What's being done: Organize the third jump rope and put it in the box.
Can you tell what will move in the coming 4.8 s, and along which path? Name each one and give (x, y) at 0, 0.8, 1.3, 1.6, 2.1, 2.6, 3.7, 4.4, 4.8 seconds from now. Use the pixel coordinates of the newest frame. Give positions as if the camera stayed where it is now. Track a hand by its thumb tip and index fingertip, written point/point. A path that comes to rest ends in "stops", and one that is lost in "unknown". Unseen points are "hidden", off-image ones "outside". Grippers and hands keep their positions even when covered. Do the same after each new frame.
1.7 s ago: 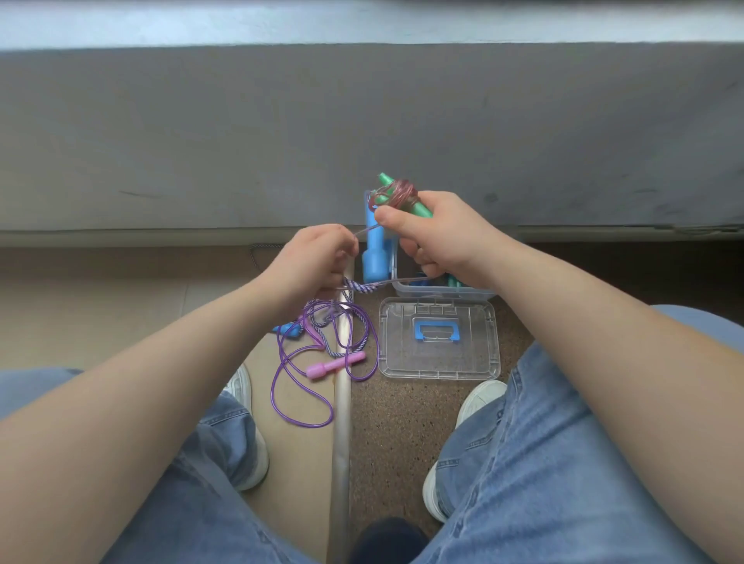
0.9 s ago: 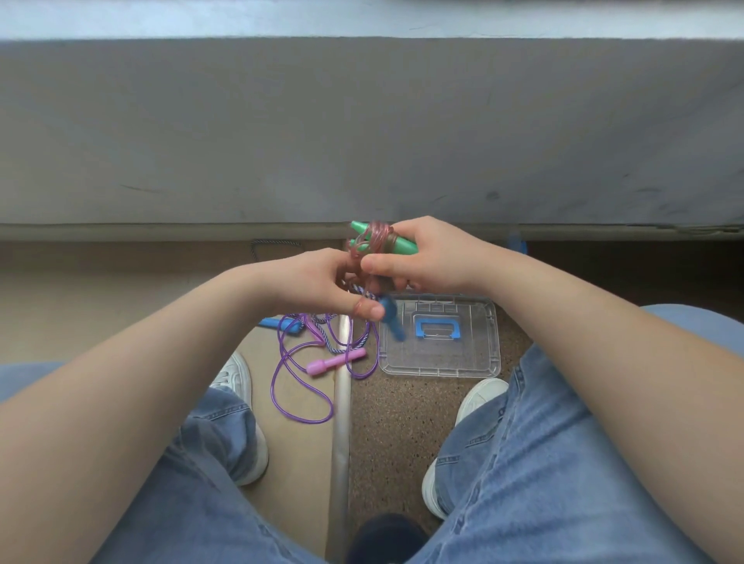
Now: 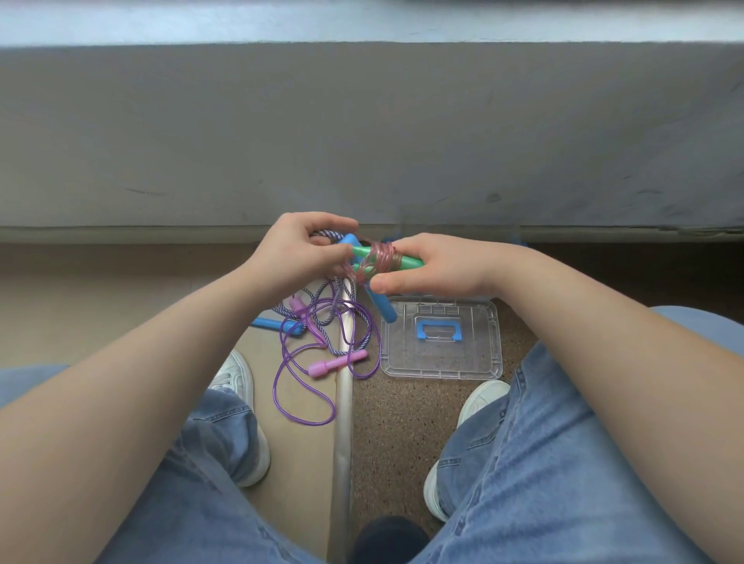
green-handled jump rope with reddish cord: (381, 258) (374, 279) (375, 280) (375, 278) (388, 234) (386, 215) (411, 199) (386, 217) (383, 212)
blue-handled jump rope with striped cord: (350, 245) (356, 243) (356, 248) (351, 246) (311, 218) (338, 308) stops
left hand: (346, 254)/(359, 231) (345, 259)/(356, 220) (341, 259)/(360, 240) (365, 270)/(372, 245) (321, 218)/(315, 223) (375, 232)/(385, 230) (352, 225)/(348, 254) (358, 254)/(359, 210) (367, 256)/(376, 276)
right hand: (363, 285)/(362, 281) (361, 306)/(363, 298) (362, 308)/(382, 297) (363, 307)/(378, 296) (365, 255)/(373, 255) (366, 228)/(363, 238) (391, 201)/(402, 224) (366, 232)/(381, 250) (381, 253)/(377, 242)

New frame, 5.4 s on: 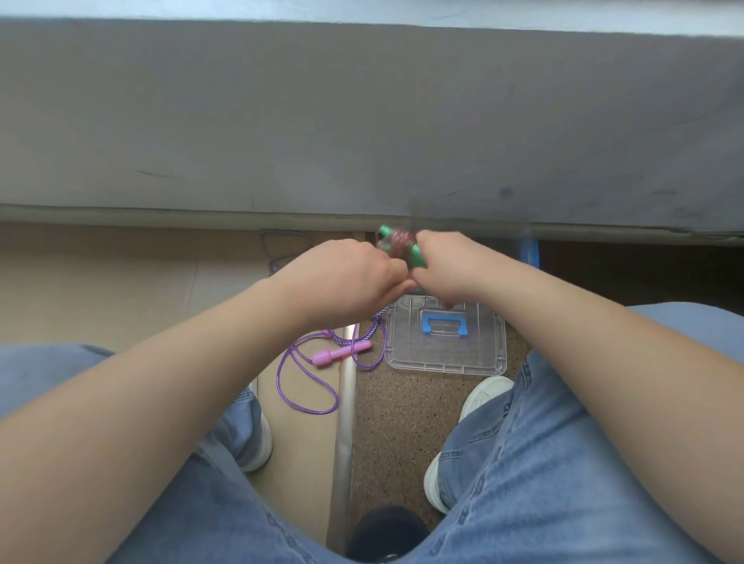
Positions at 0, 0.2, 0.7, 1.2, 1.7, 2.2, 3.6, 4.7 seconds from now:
green-handled jump rope with reddish cord: (401, 243) (380, 284) (403, 210) (402, 212) (406, 202) (393, 214) (387, 228) (397, 222)
left hand: (417, 274)/(387, 279) (400, 234)/(359, 241) (384, 217)/(385, 236) (380, 226)/(388, 214) (381, 215)/(389, 191) (350, 182)/(366, 181) (362, 203)/(373, 197) (379, 200)/(385, 186)
right hand: (414, 266)/(420, 261) (400, 295)/(401, 289) (401, 240)/(409, 240) (393, 239)/(393, 219) (398, 199)/(388, 185) (383, 217)/(372, 204) (386, 223)/(363, 213) (396, 204)/(365, 194)

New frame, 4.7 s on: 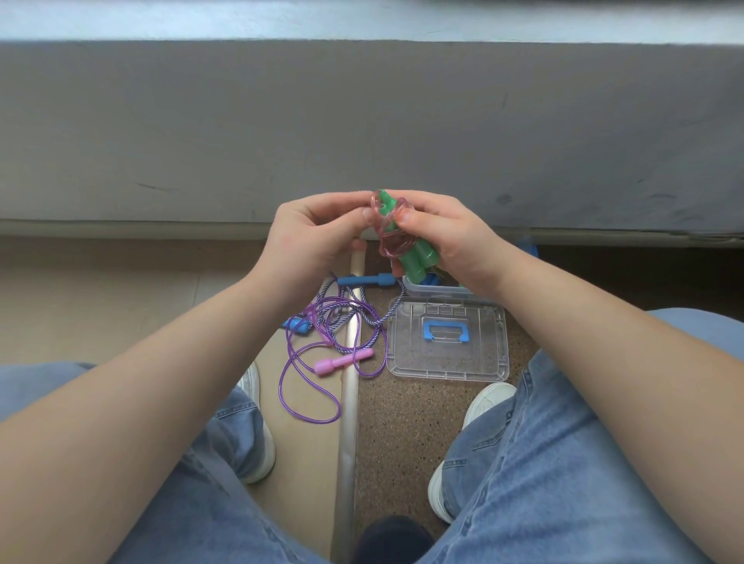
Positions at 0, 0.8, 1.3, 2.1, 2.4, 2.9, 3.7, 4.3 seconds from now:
green-handled jump rope with reddish cord: (394, 233) (376, 229) (387, 234) (385, 265) (403, 240) (401, 242) (399, 247) (441, 241)
left hand: (375, 212)/(381, 198) (349, 203)/(355, 204) (365, 213)/(366, 214) (366, 208)/(367, 203) (374, 206)/(375, 197) (361, 194)/(352, 183) (396, 267)/(396, 244) (416, 262)/(415, 254)
right hand: (392, 216)/(362, 206) (373, 235)/(375, 225) (389, 239)/(368, 226) (371, 235)/(361, 226) (375, 236)/(379, 237) (375, 248)/(381, 240) (413, 210)/(408, 207) (468, 229)/(465, 229)

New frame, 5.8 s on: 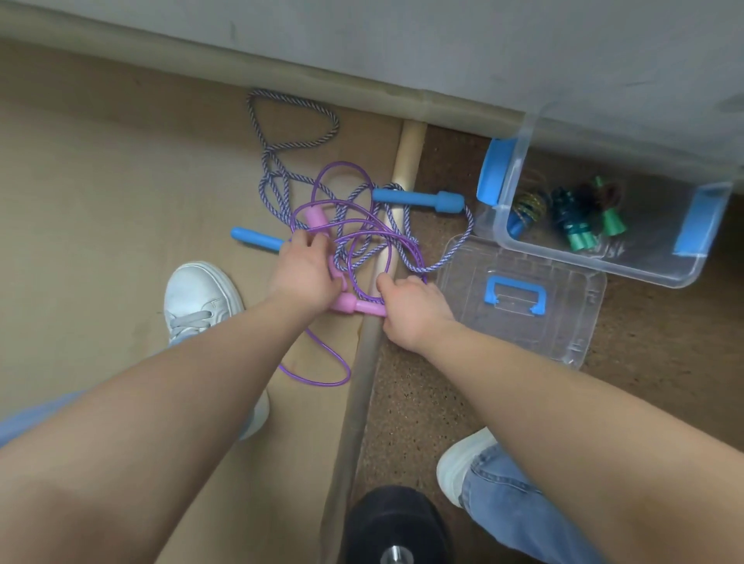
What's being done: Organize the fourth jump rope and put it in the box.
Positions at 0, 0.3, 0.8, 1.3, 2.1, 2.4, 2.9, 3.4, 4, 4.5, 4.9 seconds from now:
pink-handled jump rope with purple cord: (346, 273) (345, 276) (355, 269) (357, 308) hidden hidden hidden hidden hidden hidden hidden
left hand: (338, 277)/(327, 250) (324, 261)/(325, 254) (337, 267)/(326, 271) (344, 245)/(319, 284) outside/(378, 378) (526, 385)/(514, 329) unknown
right hand: (393, 313)/(386, 290) (389, 318)/(383, 296) (412, 304)/(416, 305) (439, 303)/(434, 300) (635, 376)/(590, 304) (685, 399)/(639, 261) (724, 348)/(711, 317) unknown

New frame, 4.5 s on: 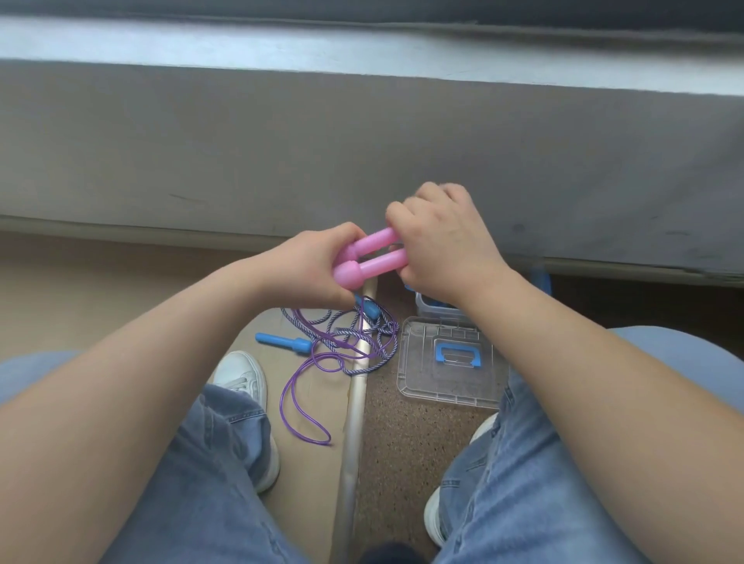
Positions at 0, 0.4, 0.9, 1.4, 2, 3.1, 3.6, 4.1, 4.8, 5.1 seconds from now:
pink-handled jump rope with purple cord: (365, 258) (364, 228) (378, 223) (343, 300) (396, 216) (401, 223) (356, 309) (404, 229) (380, 231) (418, 225)
left hand: (350, 298)/(368, 252) (333, 228)/(354, 208) (404, 296)/(378, 301) (382, 243)/(339, 271) (385, 282)/(373, 301) (408, 293)/(383, 309) (388, 253)/(345, 281) (407, 292)/(378, 296) (377, 249)/(368, 273) (402, 293)/(384, 307)
right hand: (415, 252)/(406, 234) (401, 261)/(413, 270) (424, 249)/(429, 244) (382, 297)/(375, 290) (431, 252)/(431, 250) (438, 260)/(436, 261) (400, 308)/(397, 314) (435, 263)/(437, 263) (382, 277)/(388, 289) (446, 264)/(450, 261)

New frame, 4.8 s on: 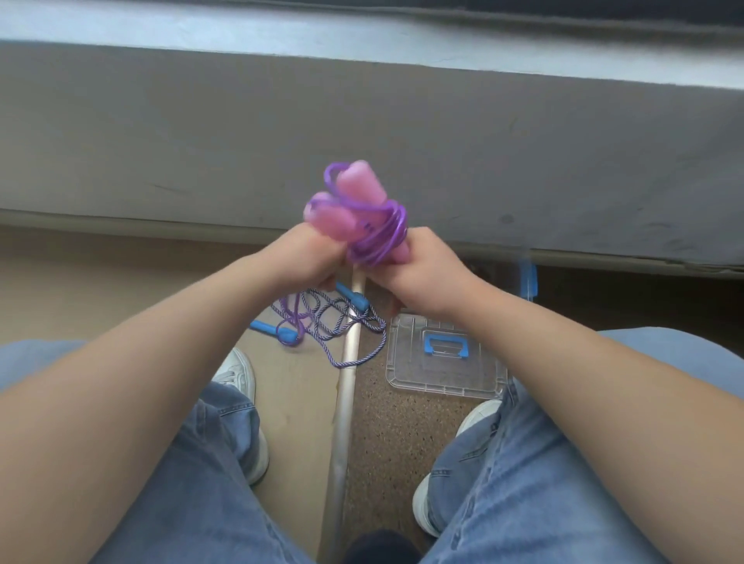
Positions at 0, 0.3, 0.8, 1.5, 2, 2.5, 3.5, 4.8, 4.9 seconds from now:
pink-handled jump rope with purple cord: (366, 221) (406, 216) (343, 322) (395, 260) (354, 306) (395, 219) (359, 305) (378, 231) (379, 232)
left hand: (364, 240)/(355, 264) (389, 284)/(371, 298) (385, 239)/(330, 270) (390, 260)/(355, 258) (381, 227)/(319, 258) (376, 262)/(355, 270) (391, 258)/(375, 290) (373, 237)/(371, 230) (372, 235)/(368, 233)
right hand: (368, 268)/(375, 281) (433, 255)/(438, 252) (374, 327)/(396, 327) (422, 281)/(425, 280) (379, 311)/(401, 313) (420, 255)/(421, 253) (398, 303)/(409, 305) (395, 222)/(378, 204) (398, 219)/(382, 205)

